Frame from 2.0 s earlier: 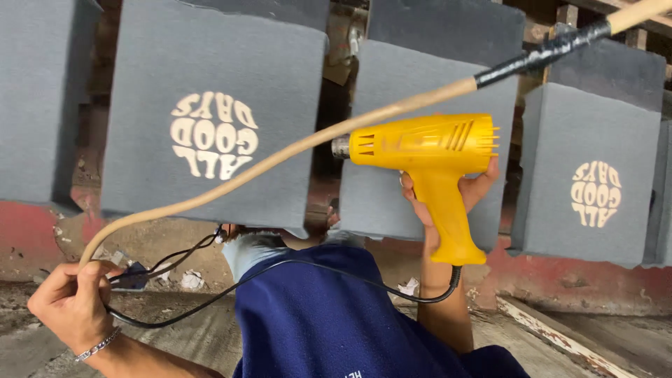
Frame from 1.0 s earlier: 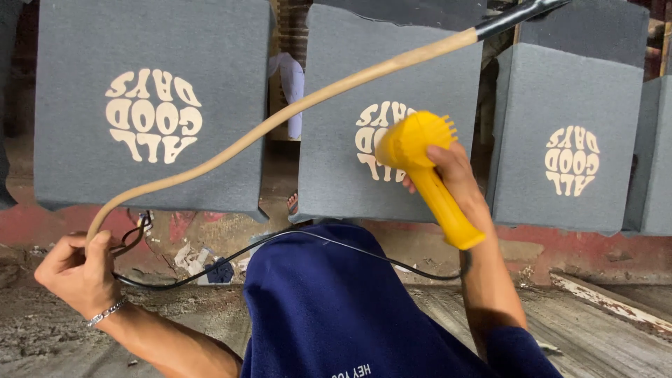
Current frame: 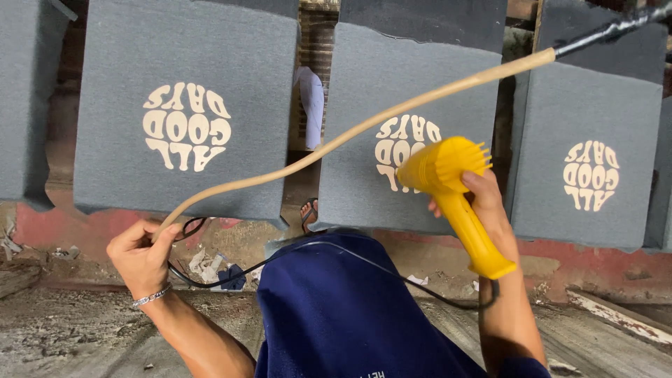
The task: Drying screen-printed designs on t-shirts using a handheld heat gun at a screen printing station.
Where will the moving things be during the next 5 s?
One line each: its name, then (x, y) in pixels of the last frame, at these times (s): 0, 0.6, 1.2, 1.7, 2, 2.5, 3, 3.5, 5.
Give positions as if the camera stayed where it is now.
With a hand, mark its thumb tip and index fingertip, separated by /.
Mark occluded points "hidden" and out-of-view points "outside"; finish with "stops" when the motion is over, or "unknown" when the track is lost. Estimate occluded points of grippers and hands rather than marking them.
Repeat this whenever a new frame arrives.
yellow heat gun: (447, 184) (439, 174) (434, 172) (442, 187) (443, 193) (456, 182) (460, 192) (475, 200) (497, 183)
beige extension cord: (346, 136) (335, 129) (346, 128) (332, 119) (322, 122) (332, 114) (319, 96) (300, 107) (312, 97)
left hand: (180, 222)/(173, 232) (171, 222)/(163, 228) (179, 215)/(174, 232) (169, 218)/(165, 225) (163, 220)/(161, 226) (173, 207)/(171, 220) (173, 200)/(169, 215) (163, 200)/(161, 218) (170, 196)/(168, 211)
right hand: (459, 176)/(435, 175) (448, 170)/(425, 170) (452, 166)/(431, 157) (454, 175)/(424, 179) (449, 179)/(424, 186) (466, 175)/(444, 176) (483, 180)/(447, 180) (488, 185)/(461, 183) (525, 179)/(490, 176)

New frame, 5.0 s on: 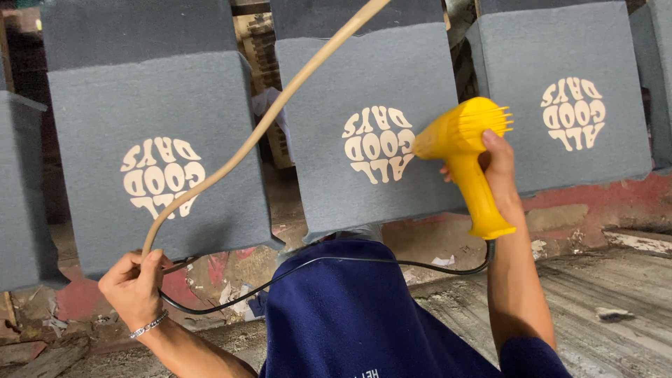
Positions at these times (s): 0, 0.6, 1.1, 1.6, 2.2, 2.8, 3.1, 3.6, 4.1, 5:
yellow heat gun: (462, 150) (450, 171) (430, 149) (399, 156) (395, 145) (392, 134) (399, 130) (398, 124) (421, 148) (432, 124)
beige extension cord: (268, 119) (287, 106) (290, 117) (288, 135) (279, 144) (281, 144) (271, 142) (268, 144) (281, 138) (264, 144)
left hand: (158, 248)/(162, 262) (162, 250)/(166, 263) (158, 261)/(159, 276) (152, 275)/(157, 284) (145, 281)/(151, 293) (141, 280)/(147, 292) (140, 275)/(146, 284) (147, 269)/(150, 280) (149, 271)/(153, 283) (150, 270)/(155, 283)
right hand: (484, 138)/(456, 144) (476, 150)/(438, 161) (444, 138)/(426, 136) (400, 139)/(383, 149) (396, 123)/(380, 137) (394, 115)/(379, 124) (400, 113)/(390, 118) (410, 106)/(393, 115) (427, 124)/(408, 134) (440, 112)/(427, 114)

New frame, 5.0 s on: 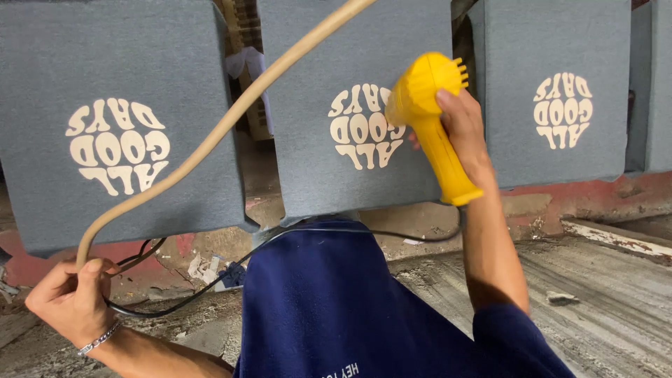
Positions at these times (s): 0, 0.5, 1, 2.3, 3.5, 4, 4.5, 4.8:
yellow heat gun: (426, 110) (429, 141) (460, 108) (435, 79) (428, 88) (391, 86) (389, 91) (380, 74)
beige extension cord: (236, 110) (208, 90) (212, 90) (215, 94) (219, 111) (230, 117) (232, 123) (244, 128)
left hand: (97, 248)/(105, 261) (102, 224)/(112, 243) (116, 222)/(123, 246) (121, 229)/(124, 256) (117, 243)/(128, 263) (118, 250)/(127, 269) (110, 261)/(124, 279) (112, 263)/(126, 277)
right hand: (438, 98)/(422, 97) (440, 116)/(417, 131) (472, 94)/(450, 100) (450, 65)/(430, 68) (433, 65)/(413, 72) (402, 63)/(383, 71) (391, 72)/(375, 78) (386, 52)/(370, 57)

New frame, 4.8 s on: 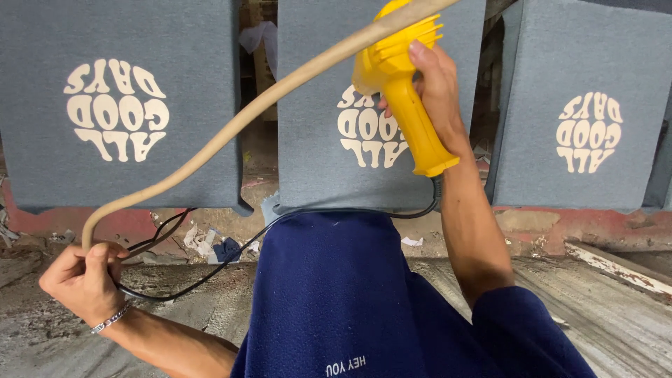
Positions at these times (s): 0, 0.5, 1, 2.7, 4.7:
yellow heat gun: (397, 76) (373, 103) (395, 78) hidden (143, 45)
beige extension cord: (250, 112) (242, 112) (256, 112) hidden (290, 141)
left hand: (100, 236)/(114, 250) (105, 237)/(117, 251) (116, 229)/(128, 241) unknown
right hand: (406, 53)/(389, 55) (384, 84)/(369, 86) (410, 57)/(391, 60) (558, 125)/(592, 97) (112, 134)/(152, 88)

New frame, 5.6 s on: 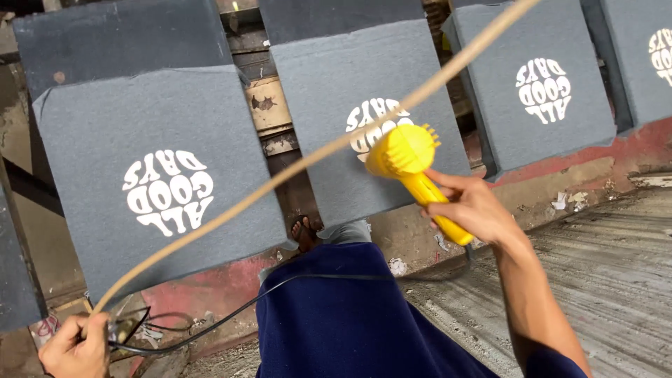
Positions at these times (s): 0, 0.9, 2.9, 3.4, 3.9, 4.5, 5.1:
yellow heat gun: (410, 166) (414, 155) (436, 160) (419, 143) (455, 160) (454, 139) (453, 122)
beige extension cord: (304, 163) (288, 158) hidden hidden hidden (258, 164) (275, 183)
left hand: (98, 316)/(93, 340) (83, 320)/(88, 340) unknown
right hand: (427, 213)/(419, 168) (427, 199)/(422, 157) (445, 202)/(443, 165) (430, 192)/(432, 158) (456, 202)/(453, 164) (465, 184)/(462, 147) (477, 167)/(462, 132)

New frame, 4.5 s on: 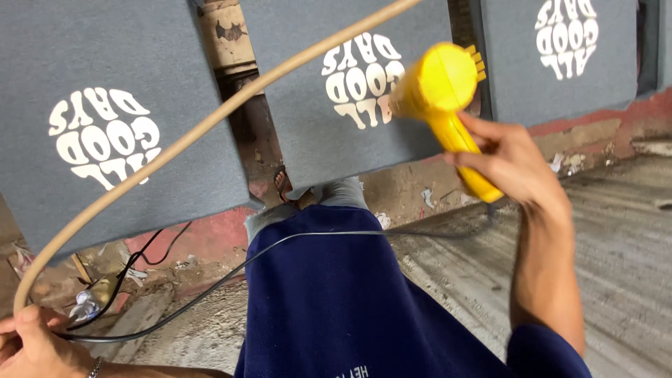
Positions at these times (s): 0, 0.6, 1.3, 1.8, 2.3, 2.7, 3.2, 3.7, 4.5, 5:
yellow heat gun: (441, 103) (444, 80) (452, 86) (422, 82) (407, 73) (384, 69) (383, 53) (389, 72) (407, 46) (427, 78)
beige extension cord: (220, 112) (240, 136) (268, 133) (275, 139) (282, 145) (288, 150) (237, 116) (230, 113) (195, 109) (199, 97)
left hand: (32, 300)/(36, 312) (90, 349)/(119, 353) (147, 369)/(162, 369) unknown
right hand: (446, 161)/(450, 113) (463, 140)/(453, 93) (484, 138)/(464, 95) (461, 131)/(429, 89) (446, 110)/(417, 69) (424, 112)/(410, 97) (403, 106)/(390, 56) (412, 117)/(402, 68) (419, 103)/(418, 53) (440, 127)/(442, 79)

